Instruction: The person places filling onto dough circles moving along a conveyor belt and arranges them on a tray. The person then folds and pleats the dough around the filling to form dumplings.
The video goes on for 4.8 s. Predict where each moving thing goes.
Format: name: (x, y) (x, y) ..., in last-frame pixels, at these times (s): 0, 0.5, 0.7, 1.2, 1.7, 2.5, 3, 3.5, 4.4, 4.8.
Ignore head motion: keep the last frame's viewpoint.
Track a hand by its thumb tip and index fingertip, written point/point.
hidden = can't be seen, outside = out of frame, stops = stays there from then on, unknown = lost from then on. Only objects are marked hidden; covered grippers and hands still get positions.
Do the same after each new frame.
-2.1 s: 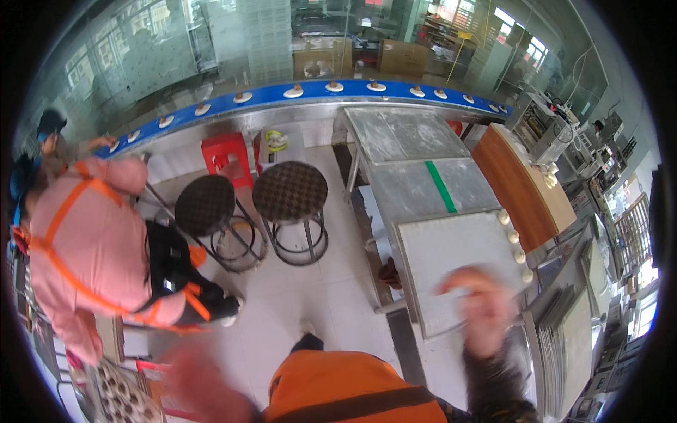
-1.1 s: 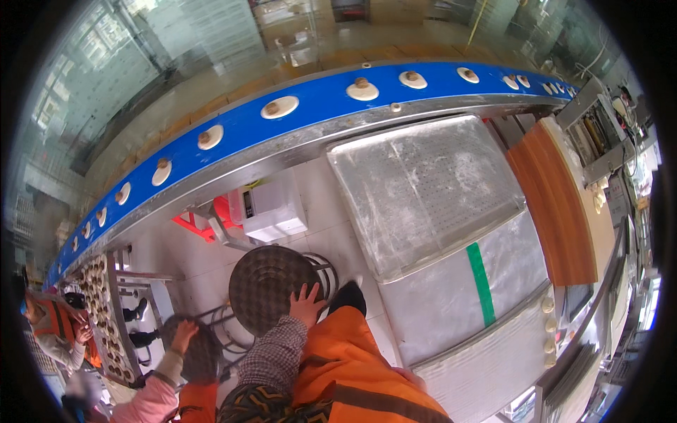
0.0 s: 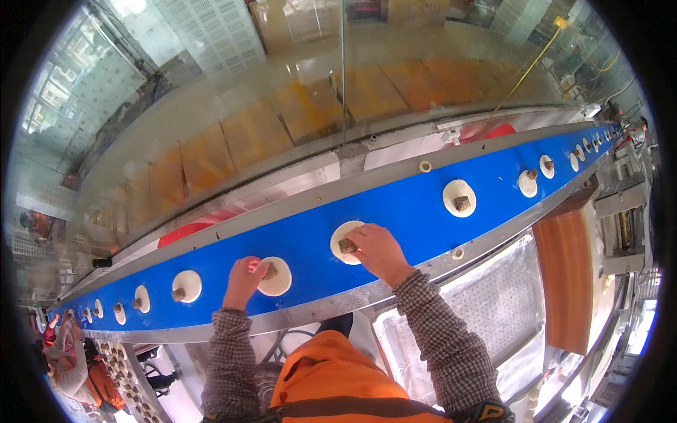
dough circle with filling: (273, 276) (229, 290) (217, 304) (407, 335) (401, 323) stops
dough circle with filling: (349, 242) (290, 263) (258, 280) (436, 308) stops
dough circle with filling: (459, 198) (459, 198) (459, 198) (459, 198) (254, 269) (175, 293) (367, 300) (466, 298) stops
dough circle with filling: (528, 183) (528, 183) (528, 183) (528, 183) (373, 248) (272, 281) (490, 287) hidden hidden (494, 275)
dough circle with filling: hidden hidden hidden hidden hidden (518, 187) (518, 187) (518, 187) (371, 234) (327, 260)
dough circle with filling: hidden hidden hidden hidden hidden (550, 176) (550, 176) (550, 176) (453, 215) (428, 256)
left hand: (267, 264)/(261, 263) (226, 304)/(216, 292) (214, 315)/(205, 303) (401, 340)/(409, 325) (253, 283)/(247, 268) (171, 294)/(163, 286) (343, 303)/(347, 281) (438, 260)/(441, 245) (342, 241)/(340, 220) (303, 268)/(296, 248)
right hand: (355, 251)/(349, 234) (289, 272)/(297, 264) (259, 296)/(257, 279) (432, 319)/(440, 301) (390, 249)/(382, 229) (264, 304)/(267, 296) (489, 293)/(494, 276) (484, 257)/(493, 236) (456, 212)/(462, 201) (413, 263)/(417, 249)

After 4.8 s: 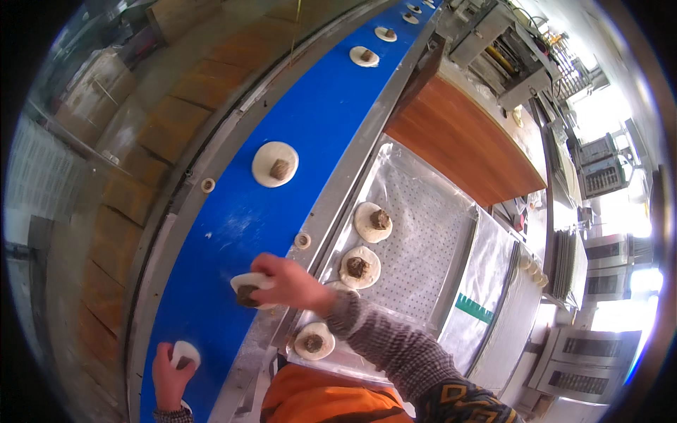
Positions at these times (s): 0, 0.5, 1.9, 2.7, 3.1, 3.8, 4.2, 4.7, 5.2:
dough circle with filling: (185, 357) (408, 210) (387, 192) stops
dough circle with filling: (254, 289) (395, 159) stops
dough circle with filling: (275, 164) (275, 164) (173, 393) (350, 355) (343, 349) stops
dough circle with filling: (364, 56) (364, 56) (229, 243) (376, 313) stops
dough circle with filling: (386, 34) (386, 34) (386, 34) (386, 34) (201, 308) (170, 380) (192, 401) (297, 383) (376, 352)
dough circle with filling: hidden (422, 32) (422, 32) (422, 32) (295, 162) (240, 262) (288, 313) (388, 267) (389, 267)
dough circle with filling: hidden hidden (356, 37) (356, 37) (356, 37) (356, 37) (356, 37) (356, 37) (184, 344)
left hand: (194, 363)/(175, 350) (397, 204)/(399, 195) (171, 399)/(161, 391) (353, 366)/(347, 344) (214, 335)/(197, 321) (181, 388)/(169, 380) (187, 404)/(179, 389) (389, 360)/(388, 348) (202, 367)/(186, 352)
right hand: (262, 293)/(257, 273) (405, 156)/(398, 149) (236, 247)/(245, 227) (382, 317)/(387, 296) (302, 188)/(289, 164) (244, 268)/(240, 238) (302, 325)/(297, 301) (400, 272)/(401, 254) (299, 203)/(280, 176)

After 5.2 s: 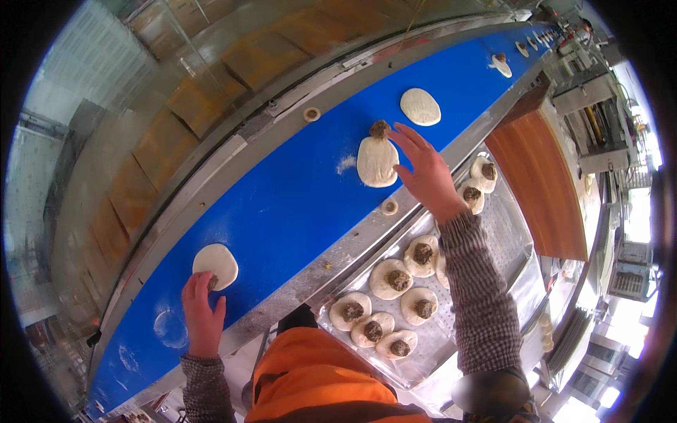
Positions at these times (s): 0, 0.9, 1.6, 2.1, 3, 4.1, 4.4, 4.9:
dough circle with filling: (215, 266) (151, 335) (392, 273) (486, 253) hidden (485, 245) stops
dough circle with filling: (378, 160) (234, 267) (412, 235) (485, 219) hidden (495, 221) stops
dough circle with filling: (501, 66) (501, 66) (501, 66) (501, 66) (230, 272) (509, 299) hidden hidden
dough circle with filling: hidden hidden (521, 94) (521, 94) (378, 144) (526, 226) (508, 235) (517, 236)
dough circle with filling: hidden hidden hidden hidden (496, 51) (496, 51) (496, 51) (359, 140)
left hand: (219, 297)/(208, 275) (144, 329)/(136, 318) (349, 278)/(352, 247) (480, 257)/(476, 245) (221, 286)/(214, 264) (490, 296)/(488, 293) (497, 287)/(501, 273) (365, 160)/(366, 133)
right hand: (399, 169)/(393, 135) (245, 276)/(247, 259) (417, 242)/(428, 210) (500, 231)/(504, 221) (379, 147)/(392, 121) (517, 227)/(513, 207) (514, 241)/(517, 231) (450, 127)/(453, 104)

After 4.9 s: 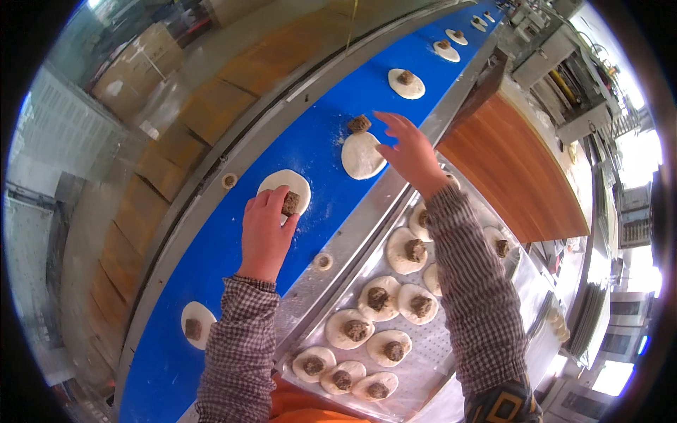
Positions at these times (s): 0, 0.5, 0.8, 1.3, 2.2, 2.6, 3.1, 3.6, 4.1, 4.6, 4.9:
dough circle with filling: (198, 325) (198, 325) (198, 325) (198, 325) (160, 420) outside (147, 405) (465, 314) (480, 303) stops
dough circle with filling: (284, 195) (231, 266) (201, 304) (389, 382) hidden hidden hidden hidden (487, 254) stops
dough circle with filling: (363, 154) (314, 218) (276, 276) (462, 306) hidden hidden (494, 268) stops
dough circle with filling: (406, 82) (406, 82) (406, 82) (406, 82) (262, 280) (218, 331) (177, 379) (482, 319) (489, 305) stops
dough circle with filling: hidden hidden hidden hidden hidden (361, 114) (361, 114) (361, 114) (361, 114) (286, 234) (240, 272)
dough circle with filling: hidden hidden hidden hidden hidden hidden (449, 70) (449, 70) (449, 70) (449, 70) (405, 130)
left hand: (292, 215)/(284, 188) (227, 267)/(217, 248) (201, 301)/(189, 287) (373, 386)/(366, 354) outside/(151, 422) outside (153, 403)/(154, 390) (453, 309)/(460, 291) (419, 247)/(409, 224) (302, 238)/(289, 219) (267, 287)/(244, 254)
right hand: (385, 150)/(382, 123) (305, 223)/(321, 194) (276, 298)/(291, 279) (469, 317)/(472, 304) (263, 306)/(241, 284) (212, 336)/(199, 312) (205, 390)/(194, 367) (493, 324)/(490, 307) (503, 276)/(505, 261) (397, 123)/(400, 103) (402, 120)/(399, 105)

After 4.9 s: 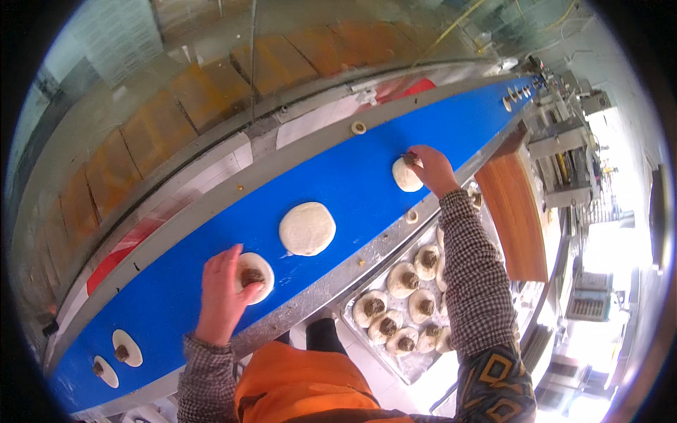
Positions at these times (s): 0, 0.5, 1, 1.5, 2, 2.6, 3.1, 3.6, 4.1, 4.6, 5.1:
perforated metal tray: (428, 280) (428, 280) (428, 280) (428, 280) (428, 280) (472, 228) (483, 231) stops
dough circle with filling: (370, 308) (370, 308) (370, 308) (370, 308) (370, 308) (411, 225) (447, 229) stops
dough circle with filling: (404, 279) (404, 279) (404, 279) (404, 279) (404, 279) (454, 215) (468, 211) (468, 211) (468, 211) (468, 211) hidden
dough circle with filling: (427, 261) (427, 261) (427, 261) (427, 261) (427, 261) (472, 204) (480, 199) hidden hidden hidden hidden
dough circle with filling: (448, 231) (448, 231) (448, 231) (448, 231) (448, 231) (491, 191) (497, 184) hidden hidden hidden hidden
dough circle with filling: (463, 216) (463, 216) (463, 216) (463, 216) (463, 216) (503, 182) (508, 178) hidden hidden hidden hidden
dough circle with filling: (476, 200) (476, 200) (476, 200) (476, 200) (476, 200) (514, 174) (517, 169) hidden hidden hidden hidden
dough circle with filling: (386, 326) (386, 326) (386, 326) (386, 326) (386, 326) (427, 249) (456, 250) (456, 250) hidden hidden hidden
dough circle with filling: (422, 306) (422, 306) (422, 306) (422, 306) (422, 306) (462, 237) (477, 234) hidden hidden hidden hidden
dough circle with filling: (402, 342) (402, 342) (402, 342) (402, 342) (402, 342) (444, 270) (467, 266) (467, 266) hidden hidden hidden
dough circle with filling: (440, 270) (440, 270) (440, 270) (440, 270) (440, 270) (484, 217) (495, 214) hidden hidden hidden hidden
dough circle with filling: (461, 258) (461, 258) (461, 258) (461, 258) (461, 258) (502, 214) (508, 210) hidden hidden hidden hidden
dough circle with filling: (479, 237) (479, 237) (479, 237) (479, 237) (479, 237) (516, 205) (519, 199) hidden hidden hidden hidden
dough circle with filling: (473, 284) (473, 284) (473, 284) (473, 284) (473, 284) (514, 241) (518, 236) hidden hidden hidden hidden
dough circle with filling: (493, 250) (493, 250) (493, 250) (493, 250) (493, 250) (529, 220) (530, 215) hidden hidden hidden hidden
dough circle with filling: (428, 336) (428, 336) (428, 336) (428, 336) (428, 336) (471, 269) (482, 265) hidden hidden hidden hidden
dough circle with filling: (443, 295) (443, 295) (443, 295) (443, 295) (443, 295) (487, 240) (499, 239) hidden hidden hidden hidden
dough circle with filling: (444, 306) (444, 306) (444, 306) (444, 306) (444, 306) (498, 250) (509, 250) hidden hidden hidden hidden
dough circle with filling: (433, 337) (433, 337) (433, 337) (433, 337) (433, 337) (482, 277) (497, 274) hidden hidden hidden hidden
dough circle with filling: (252, 278) (210, 345) (472, 366) (505, 362) (505, 362) (459, 304) (465, 291) (465, 291) hidden hidden hidden
dough circle with filling: (408, 172) (355, 206) (476, 356) (510, 355) (510, 355) (500, 313) hidden hidden hidden hidden hidden
dough circle with filling: hidden hidden hidden (512, 154) (512, 154) (512, 154) (512, 154) (199, 304) (156, 344) (261, 372) (279, 338)
dough circle with filling: hidden hidden hidden hidden (489, 118) (489, 118) (489, 118) (281, 212) (202, 279) (322, 314) (326, 311)
dough circle with filling: hidden hidden hidden hidden (516, 120) (516, 120) (516, 120) (516, 120) (516, 120) (516, 120) (180, 302)
dough circle with filling: hidden hidden hidden hidden (468, 107) (468, 107) (468, 107) (468, 107) (468, 107) (468, 107) (297, 212)
left hand: (256, 285)/(242, 251) (183, 339)/(173, 321) (412, 383)/(411, 373) (358, 315)/(367, 294) (351, 282)/(345, 279) (420, 195)/(417, 193) (310, 255)/(314, 237) (193, 308)/(185, 299) (159, 339)/(151, 323) (258, 365)/(267, 348) (185, 312)/(176, 293)
right hand: (410, 165)/(412, 150) (351, 212)/(362, 198) (440, 368)/(443, 348) (431, 363)/(426, 359) (451, 353)/(446, 351) (475, 294)/(471, 295) (480, 285)/(482, 276) (277, 244)/(280, 219) (211, 295)/(222, 279) (333, 318)/(337, 298) (288, 237)/(282, 212)

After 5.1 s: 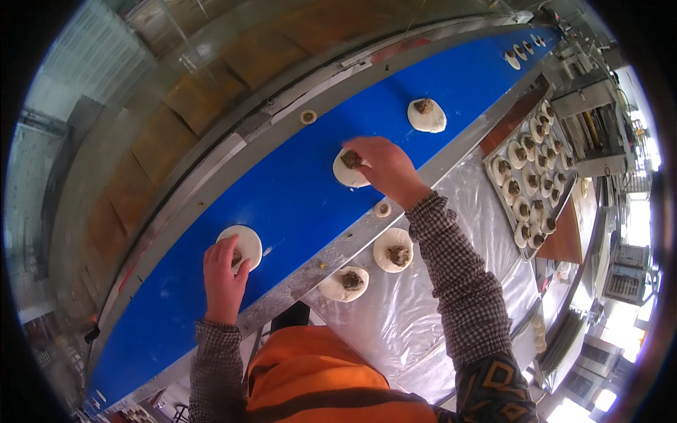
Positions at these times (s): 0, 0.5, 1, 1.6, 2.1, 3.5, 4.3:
dough circle with filling: (239, 249) (196, 293) (163, 324) (384, 316) (379, 304) stops
dough circle with filling: (353, 166) (307, 213) (321, 248) (439, 200) stops
dough circle with filling: (426, 115) (426, 115) (426, 115) (426, 115) (183, 310) (346, 331) (347, 318)
dough circle with filling: (512, 60) (512, 60) (512, 60) (512, 60) (512, 60) (442, 269) (430, 260)
dough circle with filling: (520, 52) (520, 52) (520, 52) (520, 52) (520, 52) (520, 52) (188, 285)
dough circle with filling: hidden (509, 58) (509, 58) (509, 58) (509, 58) (509, 58) (250, 226)
left hand: (244, 258)/(236, 236) (199, 292)/(188, 277) (168, 333)/(160, 325) (382, 324)/(378, 307) (183, 317)/(174, 299) (333, 339)/(348, 323) (203, 299)/(191, 281)
right hand: (359, 168)/(352, 143) (303, 217)/(308, 188) (338, 269)/(341, 228) (452, 204)/(458, 193) (424, 161)/(435, 136) (440, 274)/(447, 254) (277, 234)/(265, 213)

